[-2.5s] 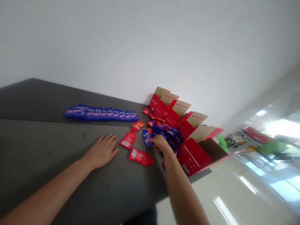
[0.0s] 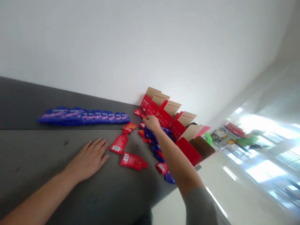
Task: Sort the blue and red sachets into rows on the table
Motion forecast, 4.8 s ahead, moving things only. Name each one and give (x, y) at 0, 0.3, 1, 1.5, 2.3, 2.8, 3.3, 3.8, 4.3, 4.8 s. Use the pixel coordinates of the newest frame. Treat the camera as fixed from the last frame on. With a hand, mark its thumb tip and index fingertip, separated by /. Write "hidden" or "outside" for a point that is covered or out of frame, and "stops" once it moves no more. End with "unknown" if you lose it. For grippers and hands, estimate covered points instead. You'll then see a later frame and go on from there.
blue sachet: hidden hidden hidden (132, 111) (85, 115) stops
blue sachet: hidden hidden hidden hidden hidden hidden hidden (163, 128) (109, 108) (95, 114)
right hand: (142, 120)/(143, 121) (166, 131)/(166, 128) unknown

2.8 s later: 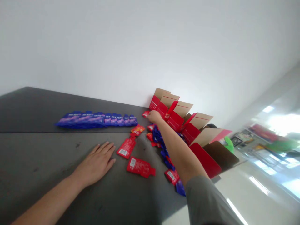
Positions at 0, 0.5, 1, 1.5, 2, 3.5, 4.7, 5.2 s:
blue sachet: hidden hidden (173, 132) (117, 112) (105, 117) stops
blue sachet: hidden hidden hidden hidden hidden (161, 132) (115, 119) (114, 119)
right hand: (145, 118)/(147, 119) (168, 131)/(172, 129) (173, 131)/(174, 128) (122, 115)/(120, 113) (102, 119)/(105, 118) (165, 132)/(164, 131) (115, 126)/(115, 127) (151, 122)/(152, 123)

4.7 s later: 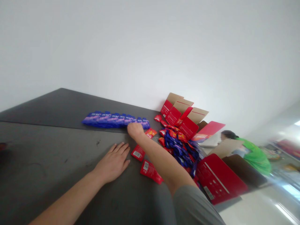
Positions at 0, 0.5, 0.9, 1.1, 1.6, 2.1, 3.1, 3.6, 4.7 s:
blue sachet: hidden hidden hidden hidden (164, 122) (138, 120) (135, 121) (134, 121) hidden
right hand: (130, 128)/(130, 129) (164, 127)/(165, 128) (167, 130)/(168, 129) (173, 126)/(174, 125) (165, 114)/(165, 114) (139, 111)/(137, 113) (136, 121)/(138, 122) (131, 126)/(133, 120) (191, 170)/(195, 175)

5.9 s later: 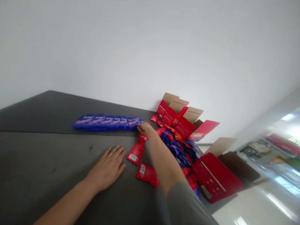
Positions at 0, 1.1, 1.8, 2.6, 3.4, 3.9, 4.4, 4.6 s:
red cardboard box: (221, 175) (221, 175) (239, 128) (141, 102) stops
blue sachet: hidden hidden hidden hidden hidden (197, 153) (207, 157) (171, 151)
right hand: (136, 123)/(138, 126) (271, 190)/(264, 173) (294, 140)/(282, 136) (151, 105)/(151, 103) (179, 113)/(182, 107) (204, 165)/(199, 152) (205, 161)/(204, 161) (179, 147)/(181, 147)

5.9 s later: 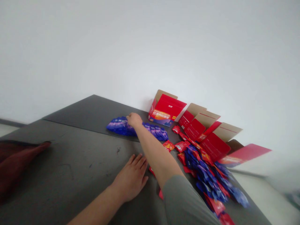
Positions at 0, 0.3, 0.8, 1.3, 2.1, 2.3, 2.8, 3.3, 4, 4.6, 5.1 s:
blue sachet: hidden hidden (226, 172) (233, 174) (134, 124) (126, 124) (131, 126) (133, 128) (133, 128) hidden hidden
blue sachet: (240, 198) (240, 198) (240, 198) (240, 198) (240, 198) (240, 198) (240, 198) (240, 198) (257, 184) (141, 125) (143, 129)
right hand: (127, 117)/(128, 118) (157, 134)/(156, 134) unknown

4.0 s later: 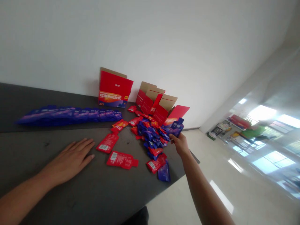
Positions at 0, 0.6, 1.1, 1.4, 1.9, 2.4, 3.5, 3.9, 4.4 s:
blue sachet: (176, 128) (79, 110) (82, 113) (79, 113) (79, 113) hidden hidden hidden hidden
blue sachet: hidden hidden hidden hidden hidden hidden (170, 133) (132, 118) (88, 110)
right hand: (170, 135)/(171, 135) (80, 107)/(78, 112) (86, 111)/(95, 112) (133, 110)/(136, 111) (151, 120)/(152, 121) (169, 131)/(167, 129) (171, 135)/(171, 137) (138, 114)/(140, 121) (89, 107)/(93, 111)

